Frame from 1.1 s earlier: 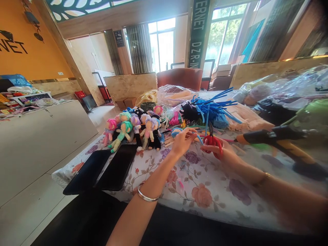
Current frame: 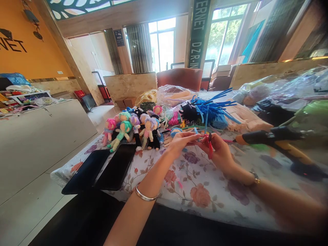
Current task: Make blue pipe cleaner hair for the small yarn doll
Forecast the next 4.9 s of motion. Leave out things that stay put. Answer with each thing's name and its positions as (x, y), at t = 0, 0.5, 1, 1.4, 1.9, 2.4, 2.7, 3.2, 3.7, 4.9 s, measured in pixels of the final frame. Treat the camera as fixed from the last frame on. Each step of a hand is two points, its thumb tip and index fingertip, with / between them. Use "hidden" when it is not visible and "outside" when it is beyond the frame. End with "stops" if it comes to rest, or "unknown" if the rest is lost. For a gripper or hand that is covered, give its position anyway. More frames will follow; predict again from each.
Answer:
red-handled scissors: (210, 142) (206, 143) (204, 145) (205, 146) stops
light blue pipe cleaner: (196, 132) (189, 126) stops
left hand: (201, 135)/(200, 137) (194, 125)/(192, 128) (194, 127)/(191, 129) (195, 127)/(192, 129) (196, 128)/(194, 129) stops
right hand: (197, 146)/(204, 143) (197, 142)/(200, 151) (195, 144)/(201, 153) (195, 144)/(202, 152) (195, 144)/(202, 152) (195, 145)/(204, 153) (195, 144)/(204, 154) stops

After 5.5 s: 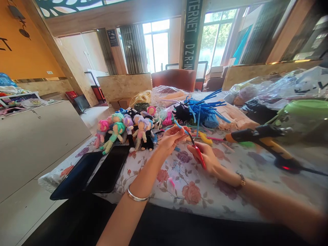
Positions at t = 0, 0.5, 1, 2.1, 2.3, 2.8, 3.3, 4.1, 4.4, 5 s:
red-handled scissors: (196, 148) (195, 147) (196, 147) (196, 147) (195, 147) (196, 147) (195, 148) (198, 145) (200, 143) (201, 142)
left hand: (187, 130)/(184, 130) (187, 129)/(184, 130) (186, 130)/(183, 130) (187, 130)/(184, 130) (186, 129)/(184, 129) (186, 130)/(182, 130) (187, 132)/(183, 129) (185, 128)/(182, 129) (185, 129)/(182, 130) (193, 137)/(189, 138)
right hand: (187, 145)/(197, 154) (187, 145)/(195, 153) (187, 145)/(196, 153) (187, 145)/(197, 154) (187, 145)/(195, 153) (187, 145)/(197, 154) (187, 145)/(197, 154) (190, 142)/(193, 151) (191, 140)/(194, 143) (190, 142)/(194, 140)

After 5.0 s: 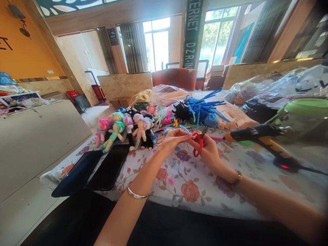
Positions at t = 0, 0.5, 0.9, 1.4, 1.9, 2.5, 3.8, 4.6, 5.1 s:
red-handled scissors: (199, 141) (202, 140) (201, 140) (197, 140) (193, 144) stops
light blue pipe cleaner: (185, 129) (190, 129) (191, 129) (180, 121) stops
left hand: (192, 136)/(188, 136) (191, 132)/(193, 136) (193, 136)/(194, 140) (185, 125)/(183, 127) (183, 124)/(180, 125) (185, 126)/(181, 128) stops
right hand: (189, 141)/(193, 139) (190, 140)/(192, 140) (191, 140)/(192, 140) (191, 138)/(192, 148) (185, 140)/(191, 153) stops

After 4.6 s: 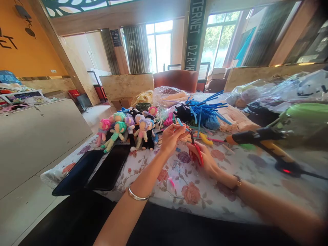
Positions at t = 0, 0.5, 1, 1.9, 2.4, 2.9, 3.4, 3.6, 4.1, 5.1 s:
left hand: (187, 127)/(182, 130) (188, 128)/(182, 130) (189, 128)/(183, 130) (188, 127)/(183, 130) (189, 128)/(183, 131) (189, 128)/(183, 131) (189, 128)/(183, 130) (188, 128)/(182, 130) (187, 127)/(181, 131) (180, 125)/(180, 125)
right hand: (187, 143)/(193, 153) (187, 143)/(194, 153) (187, 143)/(194, 154) (189, 143)/(195, 152) (187, 144)/(195, 153) (187, 144)/(196, 153) (187, 143)/(194, 153) (187, 144)/(196, 154) (192, 139)/(194, 151) (186, 144)/(191, 152)

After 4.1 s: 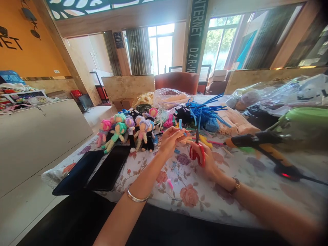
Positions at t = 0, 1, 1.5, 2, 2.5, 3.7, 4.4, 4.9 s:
left hand: (186, 130)/(180, 133) (179, 127)/(179, 127) (180, 127)/(181, 127) (181, 129)/(181, 128) stops
right hand: (191, 141)/(193, 153) (185, 146)/(190, 155) stops

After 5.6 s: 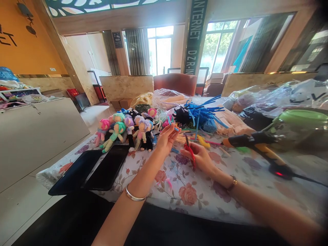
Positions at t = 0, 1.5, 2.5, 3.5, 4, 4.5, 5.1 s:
red-handled scissors: (189, 148) (198, 144) (198, 144) (193, 146) stops
light blue pipe cleaner: (173, 126) (186, 133) (175, 128) (175, 131) stops
left hand: (174, 125)/(173, 126) (192, 139)/(187, 139) (186, 130)/(182, 131) (186, 130)/(183, 130) (187, 132)/(183, 131) stops
right hand: (180, 151)/(185, 153) (187, 144)/(193, 143) (190, 141)/(191, 147) (184, 145)/(193, 153) stops

